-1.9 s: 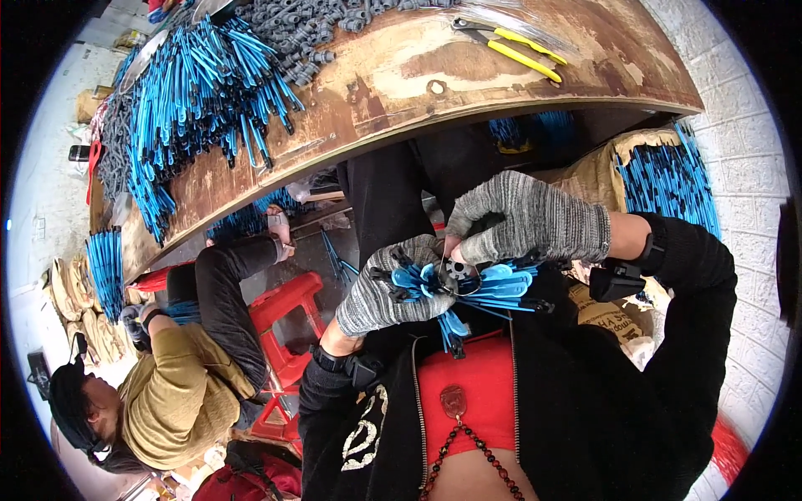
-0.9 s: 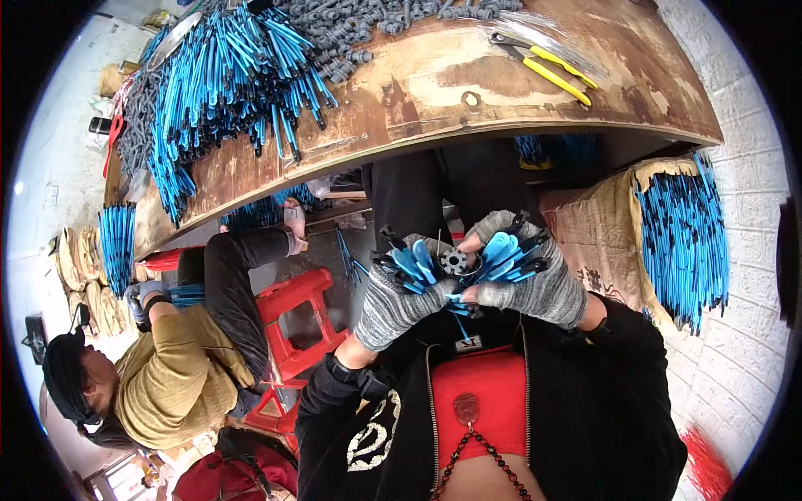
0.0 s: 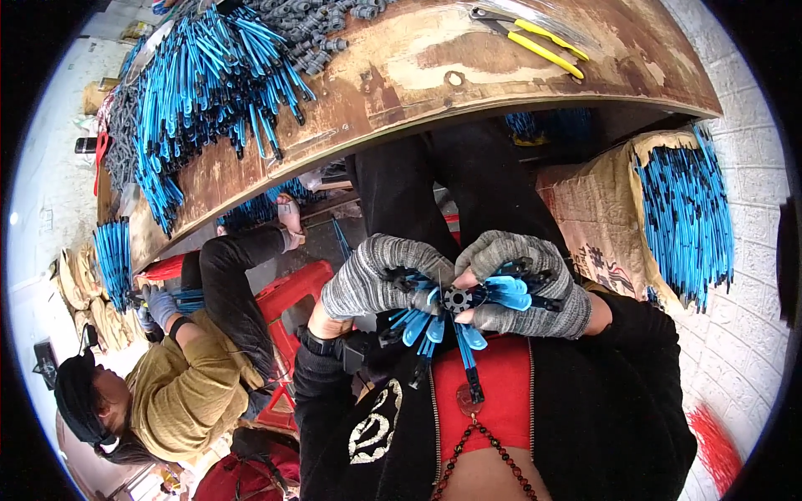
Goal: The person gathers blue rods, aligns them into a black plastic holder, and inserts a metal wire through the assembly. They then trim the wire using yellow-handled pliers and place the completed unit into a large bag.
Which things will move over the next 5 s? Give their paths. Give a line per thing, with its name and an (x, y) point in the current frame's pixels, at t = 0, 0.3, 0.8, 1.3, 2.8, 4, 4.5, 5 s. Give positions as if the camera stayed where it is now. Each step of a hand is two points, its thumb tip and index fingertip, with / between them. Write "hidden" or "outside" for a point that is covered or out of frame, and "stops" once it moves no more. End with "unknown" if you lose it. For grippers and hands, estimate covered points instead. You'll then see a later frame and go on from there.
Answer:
blue rod assembly with round hub: (459, 301) (466, 304) (466, 347) (447, 224) (439, 231) (422, 311) (422, 245) (388, 246)
yellow-handled pliers: (533, 38) (533, 38) (533, 38) (533, 38) (533, 38) (533, 38) (533, 38) (560, 43)
left hand: (432, 308)/(444, 281) (445, 312)/(450, 285) (447, 337)/(453, 312) (422, 235)/(416, 205) (457, 255)/(438, 222) (433, 317)/(421, 292) (440, 259)/(422, 233) (419, 240)/(409, 218)
right hand: (471, 318)/(468, 282) (482, 324)/(476, 290) (483, 349)/(472, 326) (458, 255)/(446, 208) (538, 251)/(483, 175) (439, 310)/(438, 294) (539, 102)/(541, 78) (554, 62)/(545, 38)

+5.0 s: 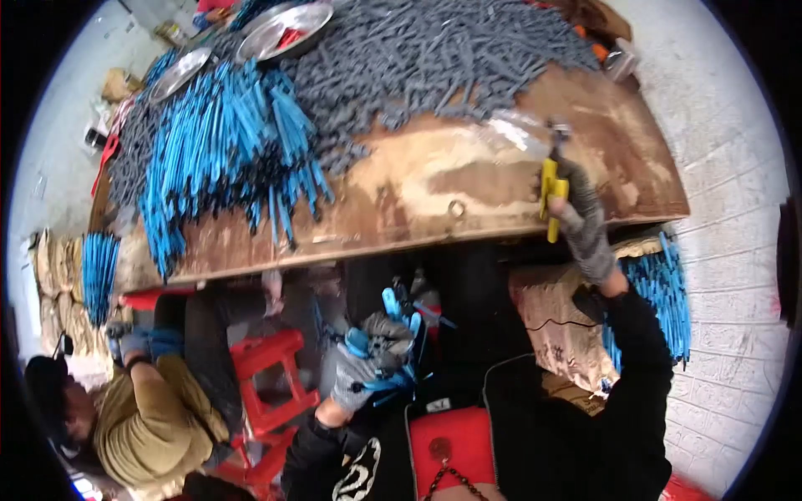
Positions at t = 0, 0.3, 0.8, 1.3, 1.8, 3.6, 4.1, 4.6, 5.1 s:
blue rod assembly with round hub: (382, 344) (393, 374) (393, 398) (391, 385) (380, 376) (376, 389) (285, 337) (652, 150) (685, 186)
yellow-handled pliers: (554, 183) (460, 362) (436, 368) (451, 380) (447, 366) (454, 377) (466, 205) (498, 206) (498, 206)
left hand: (410, 343)/(403, 323) (427, 386)/(418, 346) (427, 408)/(409, 365) (425, 408)/(407, 364) (418, 401)/(404, 359) (408, 406)/(404, 375) (244, 321)/(265, 292) (498, 139)/(493, 116) (584, 249)/(590, 243)
right hand: (545, 204)/(542, 176) (466, 368)/(453, 337) (456, 360)/(434, 338) (461, 401)/(457, 367) (465, 392)/(446, 357) (445, 387)/(471, 359) (470, 233)/(473, 182) (646, 227)/(648, 187) (703, 250)/(712, 241)

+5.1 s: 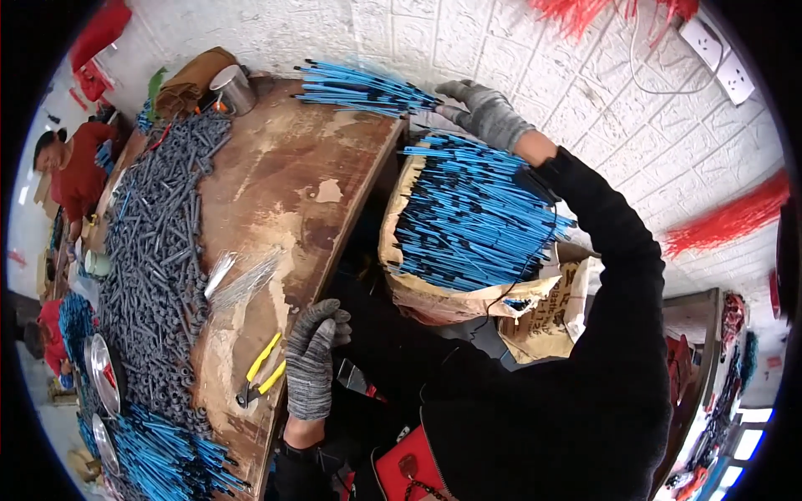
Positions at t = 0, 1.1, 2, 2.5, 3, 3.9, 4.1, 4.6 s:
bunch of blue rods with black tips: hidden (527, 133) (401, 349) (384, 341) (395, 352) (383, 362) (385, 338) (385, 335)
left hand: (327, 322)/(332, 302) (422, 323)/(426, 310) (377, 334)/(376, 321) (374, 325)/(372, 304) (399, 350)/(377, 324) (394, 376)/(394, 366) (382, 330)/(383, 316) (383, 317)/(385, 304)
right hand: (442, 113)/(443, 90) (561, 182)/(552, 172) (447, 310)/(440, 293) (475, 264)/(474, 245) (429, 370)/(431, 349) (471, 258)/(468, 247) (468, 278)/(471, 268) (465, 281)/(463, 269)

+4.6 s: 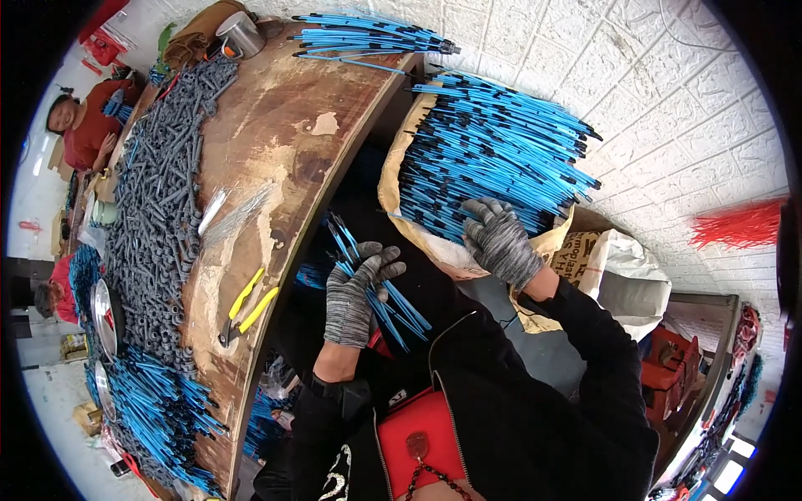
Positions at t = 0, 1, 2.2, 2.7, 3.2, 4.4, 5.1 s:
bunch of blue rods with black tips: (373, 281) (382, 284) (322, 284) (343, 278) (356, 290) (359, 319) (307, 300)
left hand: (373, 261)/(377, 247) (369, 267)/(362, 253) (330, 266)/(324, 247) (351, 259)/(346, 238) (350, 275)/(350, 257) (360, 324)/(356, 299) (292, 285)/(287, 266)
right hand: (471, 232)/(469, 219) (416, 274)/(413, 268) (522, 193)/(513, 176) (524, 177)/(512, 164) (431, 169)/(442, 149) (402, 323)/(395, 313) (514, 161)/(512, 147)

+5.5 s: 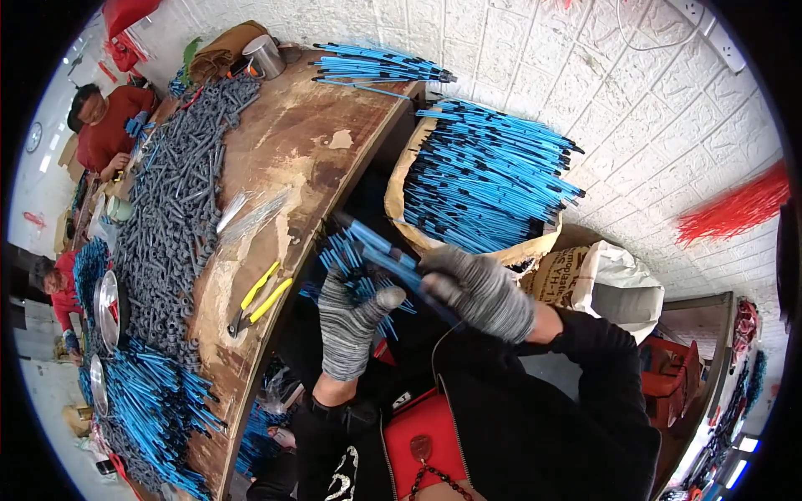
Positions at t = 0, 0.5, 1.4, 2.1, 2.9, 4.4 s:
bunch of blue rods with black tips: (361, 273) (360, 296) (325, 290) (289, 421) (256, 388) (304, 392)
left hand: (388, 281)/(366, 253) (351, 306)/(352, 290) (331, 287)/(316, 264) (279, 429)/(274, 413) (270, 390)/(261, 374) (305, 382)/(300, 363)
right hand: (437, 271)/(426, 257) (435, 262)/(434, 255) (434, 237)/(438, 209) (325, 394)/(306, 376) (238, 266)/(230, 263) (304, 360)/(274, 363)

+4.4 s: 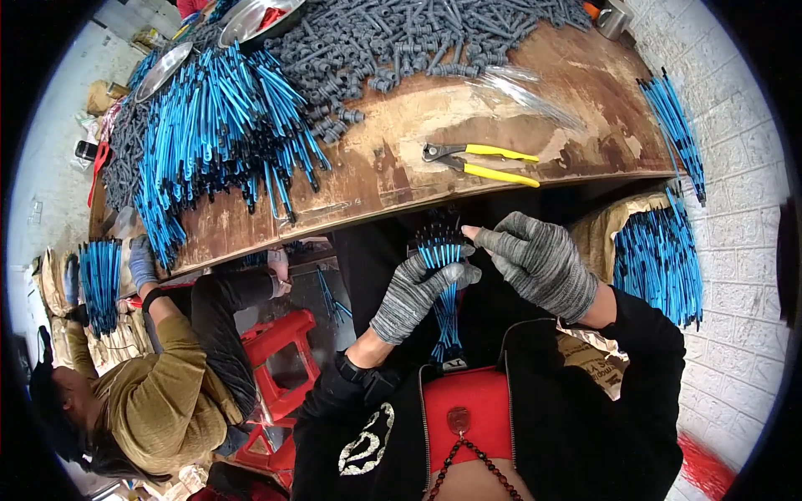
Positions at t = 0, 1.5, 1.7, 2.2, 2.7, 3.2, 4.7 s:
bunch of blue rods with black tips: (442, 278) (461, 293) (461, 294) (461, 296) (464, 299) (465, 304) (454, 249)
thin metal wire: (456, 230) (472, 250) (474, 251) (470, 251) (466, 253) (468, 256) hidden
left hand: (460, 272)/(469, 252) (479, 288)/(490, 270) (479, 287)/(489, 269) (481, 290)/(489, 272) (482, 292)/(494, 273) (485, 296)/(497, 277) (469, 230)/(478, 211)
right hand: (499, 260)/(472, 233) (499, 263)/(488, 245) (497, 258)/(491, 247) (497, 271)/(485, 248) (492, 285)/(479, 249) (503, 263)/(488, 252) (528, 111)/(524, 100)

